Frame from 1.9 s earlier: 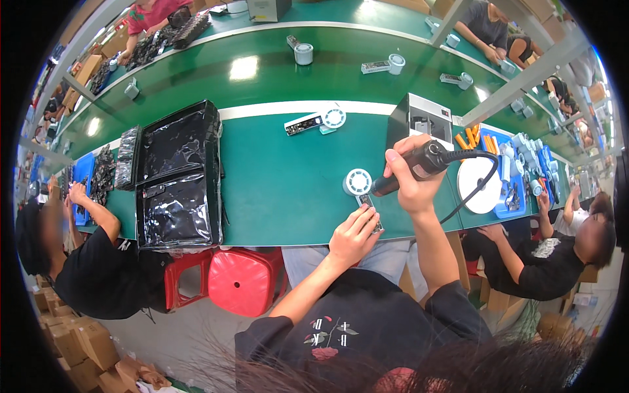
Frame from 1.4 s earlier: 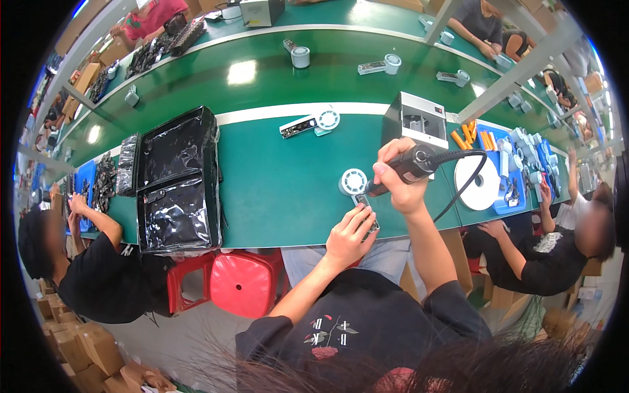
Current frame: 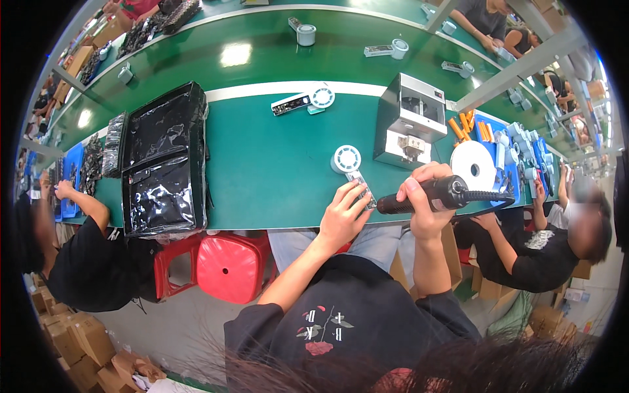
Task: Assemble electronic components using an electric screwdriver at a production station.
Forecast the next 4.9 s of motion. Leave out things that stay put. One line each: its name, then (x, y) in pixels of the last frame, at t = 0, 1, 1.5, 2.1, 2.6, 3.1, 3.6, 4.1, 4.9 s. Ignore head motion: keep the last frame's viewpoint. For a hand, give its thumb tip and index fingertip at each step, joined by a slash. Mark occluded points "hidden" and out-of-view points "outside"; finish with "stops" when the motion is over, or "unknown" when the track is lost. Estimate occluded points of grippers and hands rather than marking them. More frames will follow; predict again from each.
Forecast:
black electric screwdriver: (425, 197) (419, 206) (464, 124) (440, 190) (434, 192) (431, 193) (439, 182) (457, 134) (395, 142)
right hand: (406, 181)/(421, 176) (394, 198)/(405, 193) (460, 97)/(466, 104) (425, 171)/(439, 171) (419, 174)/(435, 172) (410, 178)/(424, 176) (430, 168)/(441, 163) (444, 108)/(453, 115) (370, 122)/(381, 123)

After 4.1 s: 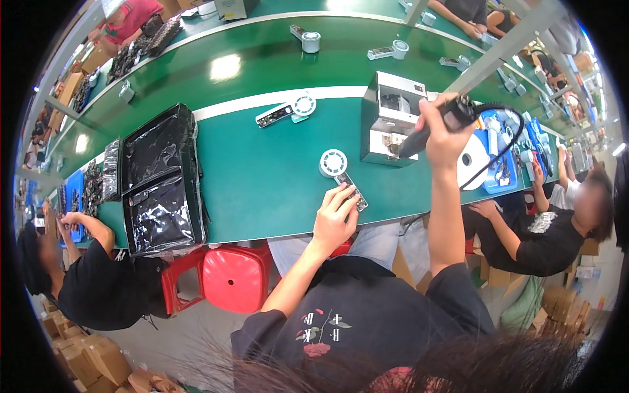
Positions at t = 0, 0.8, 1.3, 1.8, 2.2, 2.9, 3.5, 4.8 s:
black electric screwdriver: (437, 126) (374, 142) (371, 145) (358, 146) (349, 157) (355, 145) (445, 184) (425, 207)
light blue handheld fan: (342, 178) (342, 178) (342, 178) (342, 178) (342, 178) (342, 178) (334, 178) (274, 53)
left hand: (353, 206)/(358, 196) (355, 205)/(359, 196) (355, 207)/(359, 196) (354, 206)/(358, 196) (354, 208)/(357, 200) (354, 205)/(358, 194) (358, 192)/(348, 181) (260, 61)/(263, 58)
right hand: (421, 101)/(431, 107) (346, 125)/(357, 125) (342, 135)/(354, 132) (324, 157)/(333, 147) (320, 172)/(331, 163) (328, 157)/(337, 149) (450, 157)/(450, 163) (416, 185)/(420, 188)

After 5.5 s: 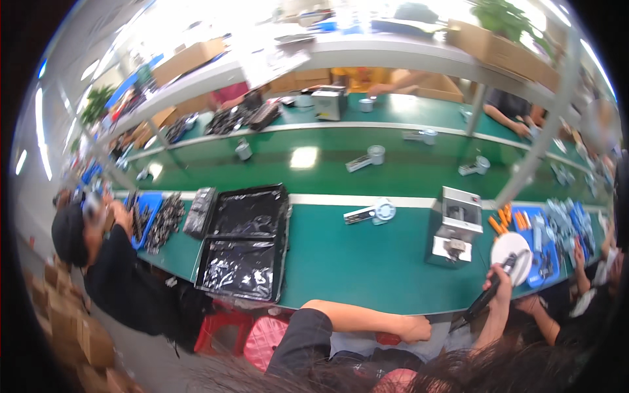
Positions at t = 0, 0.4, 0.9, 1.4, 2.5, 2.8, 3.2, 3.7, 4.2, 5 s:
black electric screwdriver: (490, 289) (458, 216) (471, 192) (474, 195) (475, 211) stops
left hand: (414, 337)/(417, 334) (416, 336)/(420, 334) (411, 336)/(414, 333) (409, 340)/(413, 338) (414, 338)/(418, 336) (413, 341)/(414, 339) (404, 343)/(409, 342) (399, 345)/(404, 343) (394, 346)/(397, 343) (397, 344)/(399, 341)
right hand: (496, 264)/(495, 265) (475, 185)/(468, 185) (491, 166)/(485, 173) (494, 170)/(488, 172) (372, 289)/(385, 291) (341, 290)/(358, 293) stops

